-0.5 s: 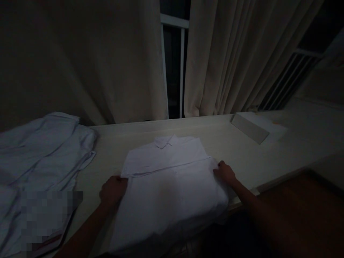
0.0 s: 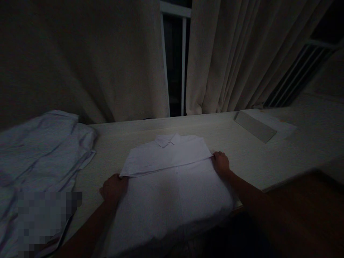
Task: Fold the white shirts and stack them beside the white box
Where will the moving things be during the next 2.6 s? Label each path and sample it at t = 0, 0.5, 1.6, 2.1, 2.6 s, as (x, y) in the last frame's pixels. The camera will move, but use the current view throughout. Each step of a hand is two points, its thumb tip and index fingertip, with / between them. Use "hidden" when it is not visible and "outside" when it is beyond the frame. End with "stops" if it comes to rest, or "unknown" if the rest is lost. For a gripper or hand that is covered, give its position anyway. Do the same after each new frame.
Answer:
left hand: (129, 174)/(123, 179) (126, 172)/(121, 175) (132, 182)/(133, 178) (132, 182)/(132, 181) (126, 180)/(122, 174)
right hand: (213, 156)/(214, 156) (215, 156)/(213, 152) (141, 169)/(142, 169) (168, 176)/(165, 172) (205, 157)/(203, 149)

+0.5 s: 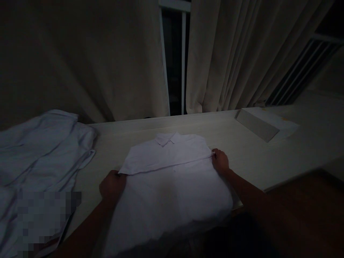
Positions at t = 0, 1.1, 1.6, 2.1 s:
left hand: (126, 172)/(121, 174) (132, 182)/(133, 178) (132, 182)/(132, 180) (126, 180)/(122, 174)
right hand: (216, 155)/(213, 151) (141, 169)/(142, 169) (168, 176)/(165, 171) (206, 156)/(204, 148)

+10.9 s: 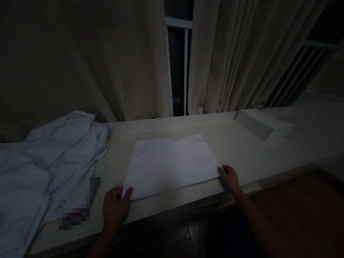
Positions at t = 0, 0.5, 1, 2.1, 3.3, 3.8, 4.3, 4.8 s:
right hand: (220, 168)/(220, 169) (222, 169)/(224, 164) (214, 171)/(214, 164) (203, 171)/(207, 162) (166, 168)/(169, 158) (187, 177)/(189, 167) stops

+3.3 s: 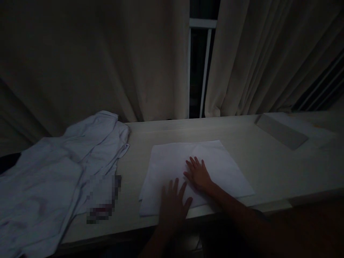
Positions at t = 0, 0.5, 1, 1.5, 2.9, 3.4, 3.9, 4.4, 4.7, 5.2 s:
white collared shirt: (189, 173) (189, 173) (189, 173) (189, 173) (189, 173) (189, 173) (190, 177) (190, 177) (194, 182) (200, 184)
left hand: (190, 200)/(186, 183) (167, 187)/(159, 173) (177, 179)/(169, 167) (171, 158)/(162, 151) (200, 189)/(196, 172) (197, 188)/(191, 172) (158, 192)/(145, 183) unknown
right hand: (186, 172)/(187, 161) (208, 184)/(209, 172) (208, 183)/(209, 171) (208, 182)/(208, 170) (175, 158)/(175, 150) (198, 177)/(196, 166) (248, 175)/(244, 168) (247, 176)/(245, 173) (217, 196)/(212, 184) (224, 216)/(229, 195)

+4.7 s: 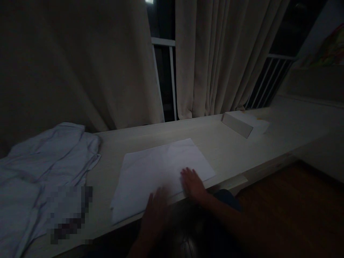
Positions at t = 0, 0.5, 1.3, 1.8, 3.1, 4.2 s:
white collared shirt: (160, 174) (161, 172) (161, 172) (161, 172) (153, 172) (164, 168)
left hand: (164, 208)/(165, 193) (170, 215)/(171, 198) (182, 210)/(177, 190) (147, 212)/(134, 198) (145, 214)/(131, 200) (180, 195)/(179, 183)
right hand: (185, 185)/(182, 176) (193, 199)/(196, 182) (176, 181)/(176, 171) (159, 189)/(158, 178) (133, 153)/(137, 153) (210, 164)/(211, 161)

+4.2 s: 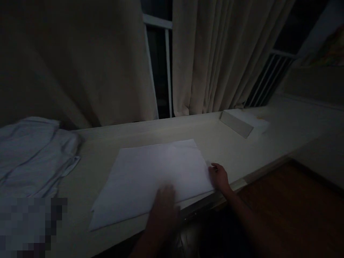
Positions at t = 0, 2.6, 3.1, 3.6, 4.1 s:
left hand: (175, 207)/(174, 192) (133, 144)/(122, 147) (138, 181)/(136, 169) (137, 197)/(132, 181) (124, 236)/(118, 210)
right hand: (210, 168)/(210, 164) (192, 137)/(196, 137) (172, 165)/(173, 156) (172, 196)/(169, 179) (212, 199)/(208, 177)

